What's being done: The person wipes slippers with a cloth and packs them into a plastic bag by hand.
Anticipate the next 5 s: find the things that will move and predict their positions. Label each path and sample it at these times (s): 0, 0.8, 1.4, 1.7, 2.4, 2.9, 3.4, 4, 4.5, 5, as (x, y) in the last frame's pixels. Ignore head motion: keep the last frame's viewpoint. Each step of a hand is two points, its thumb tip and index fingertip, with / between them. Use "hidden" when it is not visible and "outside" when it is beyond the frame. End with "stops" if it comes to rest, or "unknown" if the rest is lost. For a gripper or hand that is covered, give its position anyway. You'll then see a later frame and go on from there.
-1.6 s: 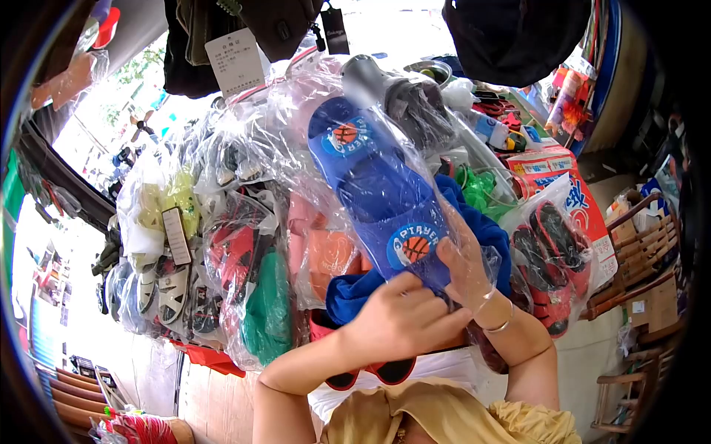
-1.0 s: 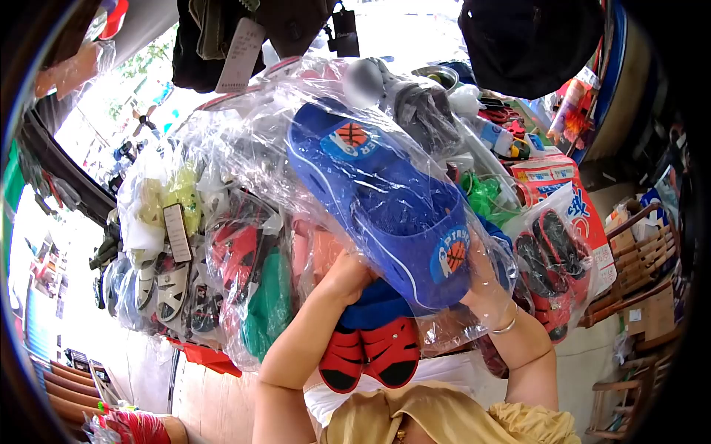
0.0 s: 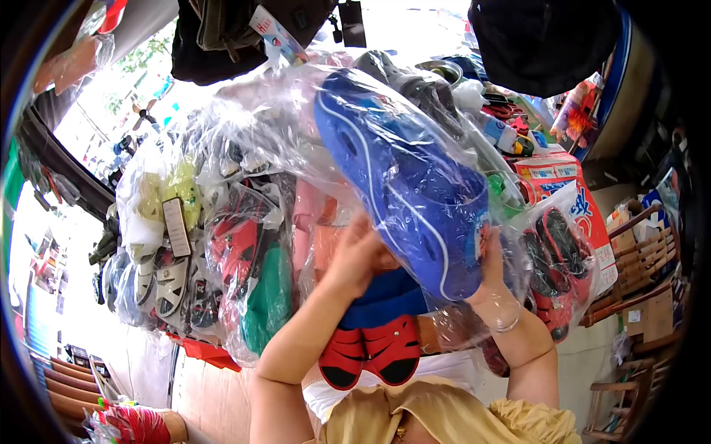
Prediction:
pair of blue slippers with basketball logo: (405, 183) (399, 187) (403, 181) (415, 177) (389, 177) (357, 167) (367, 151) (398, 161) (365, 165) (301, 163)
clear plastic bag: (378, 178) (405, 192) (408, 195) (418, 195) (402, 208) (373, 192) (379, 199) (406, 207) (392, 208) (341, 173)
left hand: (388, 229)/(390, 213) (426, 377)/(441, 325) (450, 344)/(468, 326) (469, 365)/(490, 350) (366, 217)/(358, 131) (443, 249)/(445, 241) (403, 280)/(402, 232) (398, 285)/(399, 287) (320, 191)/(340, 171) (298, 172)/(307, 160)
right hand: (481, 228)/(447, 216) (437, 269)/(450, 202) (434, 256)/(448, 199) (453, 241)/(451, 199) (417, 249)/(437, 189) (410, 241)/(412, 215) (409, 231)/(426, 176) (430, 211)/(443, 174) (397, 242)/(420, 180) (485, 205)/(479, 178)

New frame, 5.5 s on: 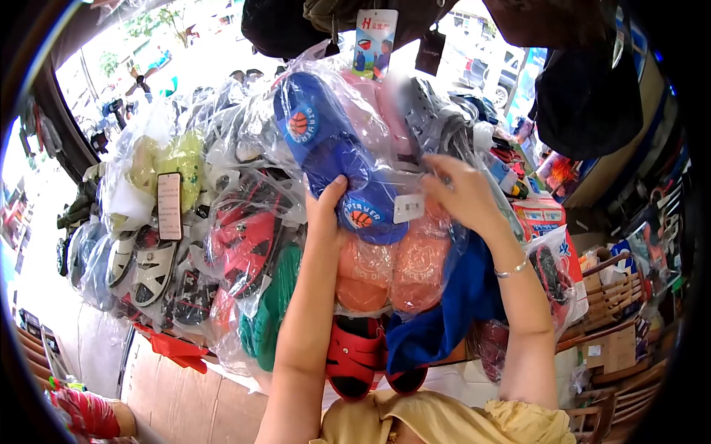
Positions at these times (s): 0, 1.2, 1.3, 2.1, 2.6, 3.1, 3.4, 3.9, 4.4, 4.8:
pair of blue slippers with basketball logo: (339, 163) (323, 165) (323, 164) (342, 167) (394, 189) (411, 204) (409, 204) (372, 178) (364, 171) (372, 167)
clear plastic bag: (372, 178) (372, 183) (367, 181) (381, 193) (416, 225) (422, 228) (419, 227) (404, 213) (408, 216) (415, 211)
left hand: (337, 175)/(341, 163) (314, 170)/(325, 162) (314, 170)/(326, 161) (323, 172)/(343, 163) (380, 196)/(379, 177) (395, 217)/(395, 183) (391, 212)/(388, 179) (359, 177)/(355, 161) (333, 165)/(356, 164) (344, 168)/(369, 167)
right hand: (418, 183)/(423, 161) (462, 161)/(464, 159) (460, 162)/(462, 163) (469, 178)/(465, 171) (462, 170)/(474, 180) (481, 96)/(472, 103) (494, 91)/(489, 88) (434, 187)/(427, 167) (436, 291)/(425, 280) (395, 237)/(412, 191)

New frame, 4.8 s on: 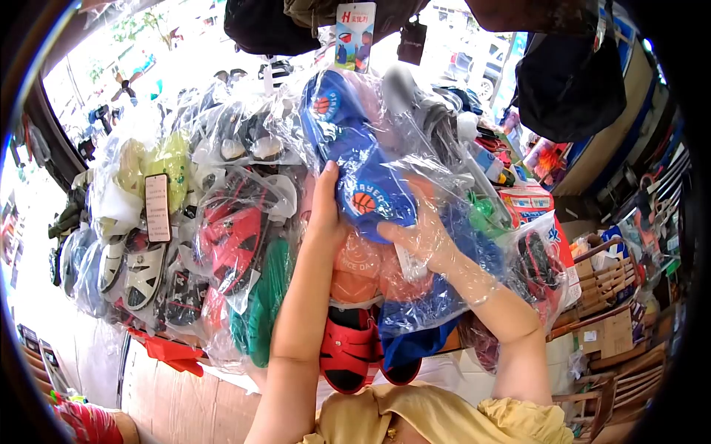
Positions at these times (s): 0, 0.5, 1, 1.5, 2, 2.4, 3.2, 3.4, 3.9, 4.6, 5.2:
pair of blue slippers with basketball logo: (355, 158) (366, 161) (382, 151) (406, 152) (418, 154) (416, 157) (403, 151) (404, 145) (334, 142) (300, 140) (302, 146)
clear plastic bag: (400, 200) (399, 190) (407, 195) (426, 204) (429, 208) (432, 209) (417, 208) (411, 202) (380, 167) (355, 146) (362, 127)
left hand: (327, 160)/(353, 158) (435, 297)/(472, 226) (456, 290)/(466, 280) (367, 177)/(369, 199) (356, 171)/(366, 192) (370, 181)/(374, 205) (370, 203)/(370, 220) (338, 165)/(345, 146) (336, 165)/(327, 152) (295, 156)/(302, 144) (290, 176)/(299, 153)
right hand: (380, 225)/(396, 180) (409, 207)/(409, 178) (434, 228)/(427, 201) (430, 212)/(426, 185) (434, 218)/(435, 194) (430, 212)/(429, 192) (431, 216)/(438, 183) (426, 213)/(431, 181) (470, 180)/(463, 165) (471, 213)/(472, 182) (394, 237)/(382, 184)

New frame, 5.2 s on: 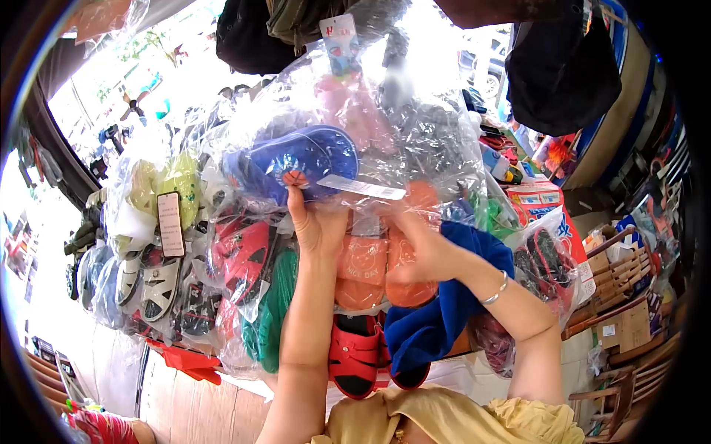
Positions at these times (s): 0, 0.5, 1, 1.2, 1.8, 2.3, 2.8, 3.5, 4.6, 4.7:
pair of blue slippers with basketball logo: (294, 163) (353, 155) (375, 179) (386, 190) stops
clear plastic bag: (355, 139) (364, 229) (351, 221) (362, 223) (364, 220) (362, 211) (368, 211) (363, 204) (344, 188) (344, 188)
left hand: (289, 191)/(296, 168) (369, 209)/(374, 184) (327, 278)/(315, 240) (356, 290)/(354, 285) (287, 247)/(296, 254) (302, 228)/(302, 236) (352, 218)/(341, 205) (347, 203)/(332, 222) (401, 255)/(391, 190) (397, 259)/(389, 193)
right hand: (390, 245)/(377, 193) (385, 170)/(383, 143) (410, 219)/(387, 213) (433, 255)/(422, 254) (439, 195)/(438, 212) (423, 167)/(420, 183) (417, 160)/(411, 173) (402, 165)/(413, 179) (403, 173)/(412, 135) (374, 225)/(377, 173)

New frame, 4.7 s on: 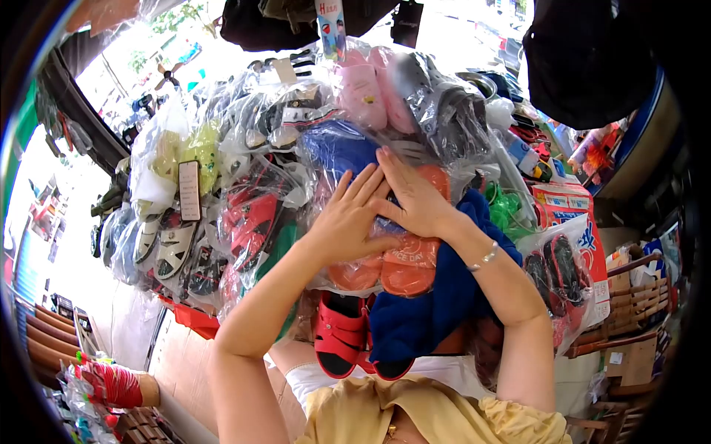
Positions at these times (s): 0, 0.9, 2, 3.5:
left hand: (393, 244)/(390, 175) (385, 218)/(358, 167) (382, 220)/(355, 171) (405, 221)/(376, 155)
right hand: (372, 207)/(383, 153) (360, 204)/(376, 132) (368, 216)/(380, 160) (381, 203)/(391, 151)

